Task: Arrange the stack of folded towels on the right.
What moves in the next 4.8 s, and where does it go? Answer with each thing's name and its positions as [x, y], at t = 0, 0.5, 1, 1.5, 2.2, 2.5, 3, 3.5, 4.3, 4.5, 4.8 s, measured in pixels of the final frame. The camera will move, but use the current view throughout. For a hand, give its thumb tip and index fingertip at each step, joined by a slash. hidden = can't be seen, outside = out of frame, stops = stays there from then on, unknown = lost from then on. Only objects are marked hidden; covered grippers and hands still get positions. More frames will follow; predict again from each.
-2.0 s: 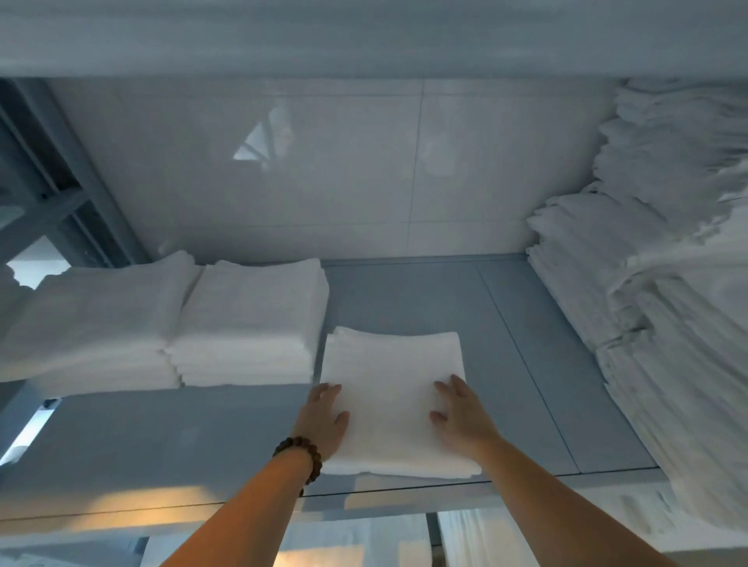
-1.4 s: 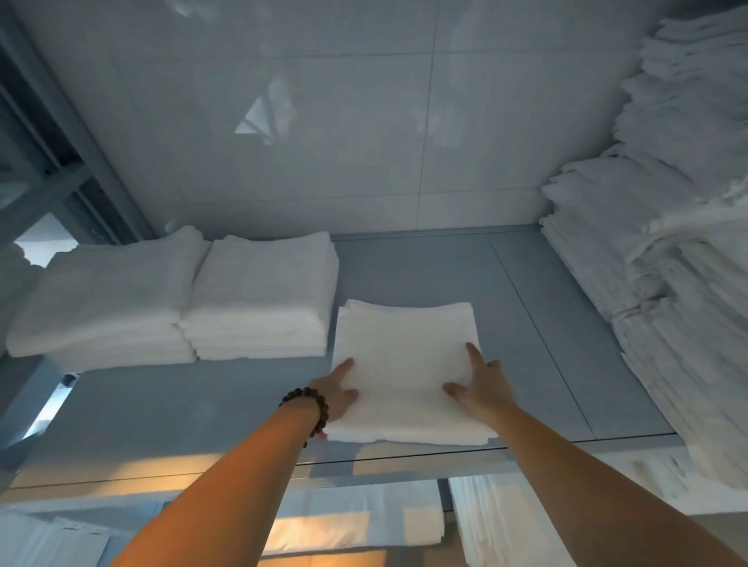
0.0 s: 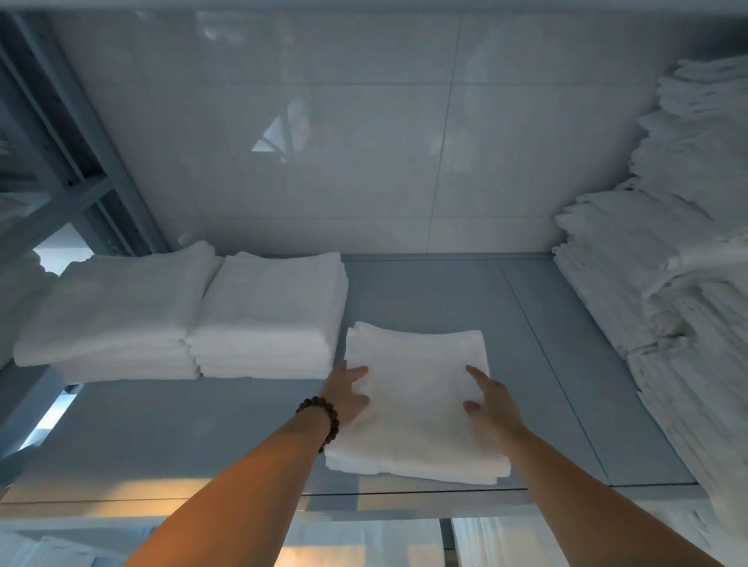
folded white towel: [417, 399] [436, 332] [321, 300] [263, 285] [271, 291] stops
folded white towel: hidden [409, 414] [409, 414] [409, 414] [409, 414] [409, 414] [409, 414] [407, 405] [434, 422] [446, 408] [444, 343]
left hand: [364, 395]/[364, 364] [368, 332]/[380, 289] [251, 305]/[260, 266] [205, 282]/[204, 249] [244, 297]/[240, 289] [260, 285]/[265, 272] [365, 375]/[364, 361] [354, 402]/[359, 388] [390, 417]/[395, 394] [400, 403]/[405, 370] [390, 349]/[396, 311]
right hand: [469, 399]/[469, 365] [496, 336]/[479, 316] [380, 289]/[366, 279] [319, 273]/[314, 269] [302, 295]/[312, 283] [335, 293]/[352, 278] [464, 374]/[470, 351] [460, 412]/[469, 384] [499, 419]/[487, 390] [510, 400]/[498, 371] [514, 343]/[502, 309]

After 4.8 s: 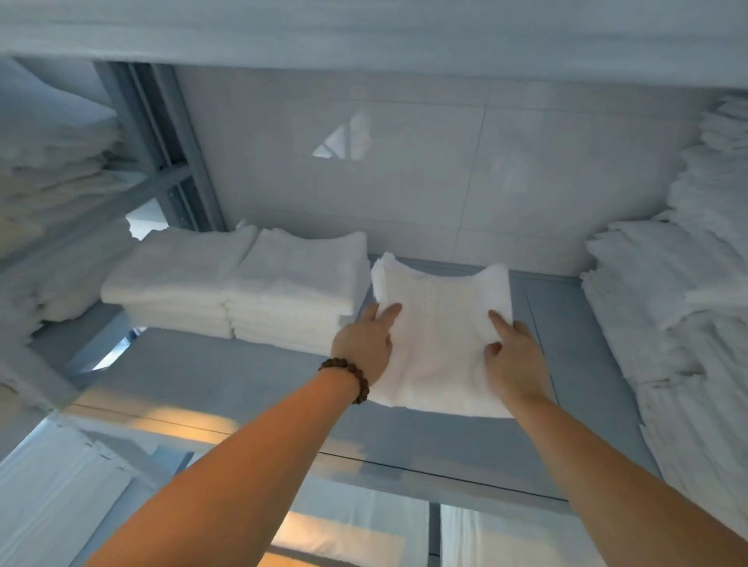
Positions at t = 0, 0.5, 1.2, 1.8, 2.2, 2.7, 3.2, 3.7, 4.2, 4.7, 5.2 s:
folded white towel: [441, 339] [324, 280] [309, 258] [304, 262] [302, 264] [297, 259] stops
left hand: [383, 330]/[395, 299] [251, 271]/[262, 243] [251, 243]/[259, 231] [280, 301]/[273, 266] [274, 281]/[268, 251] [276, 276]/[271, 252] [274, 276]/[269, 259] [276, 280]/[274, 262] [221, 272]/[214, 252] [127, 280]/[128, 259] [142, 300]/[141, 257]
right hand: [497, 343]/[492, 312] [363, 276]/[356, 247] [343, 246]/[343, 238] [345, 262]/[330, 266] [342, 270]/[333, 277] [339, 255]/[322, 262] [335, 256]/[318, 264] [336, 260]/[322, 268] [291, 242]/[305, 236] [170, 271]/[194, 258] [172, 285]/[200, 264]

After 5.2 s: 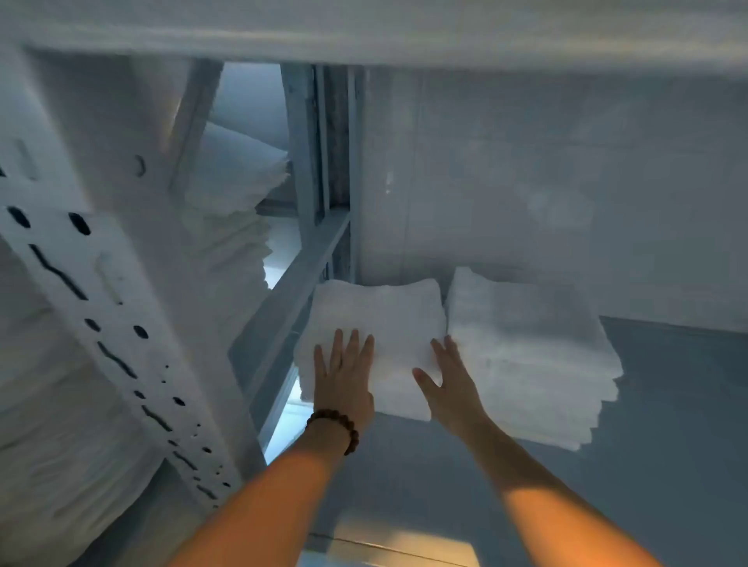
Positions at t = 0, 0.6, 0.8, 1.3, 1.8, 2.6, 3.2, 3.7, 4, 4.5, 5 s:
folded white towel: [376, 327] [380, 324] [379, 325] [376, 323] [380, 294] [373, 329] [378, 326] [373, 328] [376, 324] stops
left hand: [360, 381]/[364, 328] [323, 341]/[332, 302] [325, 352]/[329, 310] [332, 355]/[332, 320] [353, 296]/[358, 263] [362, 352]/[352, 325] [308, 335]/[311, 347] [300, 341]/[302, 341] [366, 334]/[359, 314] [374, 330]/[364, 310] [380, 358]/[377, 336]
right hand: [415, 366]/[434, 337] [404, 387]/[413, 346] [408, 380]/[414, 342] [361, 364]/[359, 323] [404, 319]/[393, 286] [366, 356]/[375, 318] [362, 380]/[353, 344] [369, 373]/[372, 336] [382, 351]/[383, 334] [385, 337]/[399, 314] [399, 365]/[404, 339]

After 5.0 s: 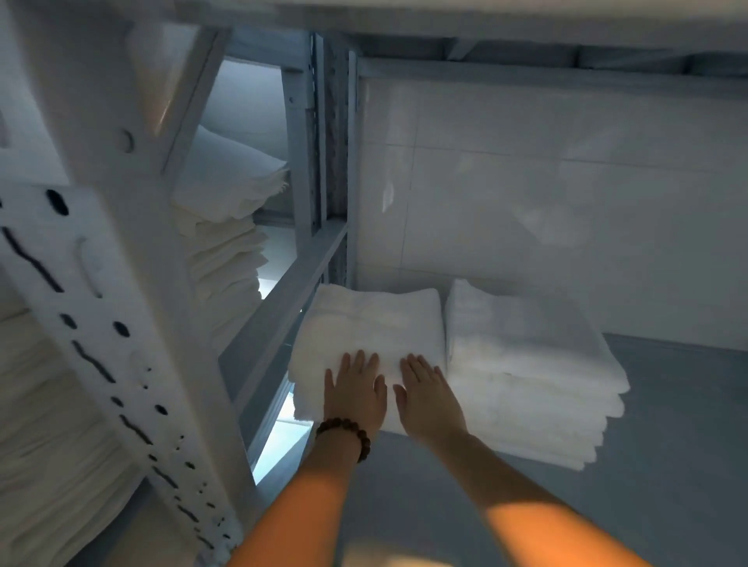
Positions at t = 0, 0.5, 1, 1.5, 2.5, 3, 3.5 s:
left hand: [377, 372]/[375, 348] [424, 407]/[420, 370] [510, 423]/[497, 383] [542, 413]/[519, 368] [530, 387]/[508, 347] [548, 369]/[519, 347] [511, 367]/[499, 345]
right hand: [397, 379]/[403, 352] [504, 439]/[507, 405] [598, 447]/[593, 414] [655, 449]/[642, 414] [580, 406]/[600, 353] [592, 364]/[579, 364] [567, 362]/[565, 343]

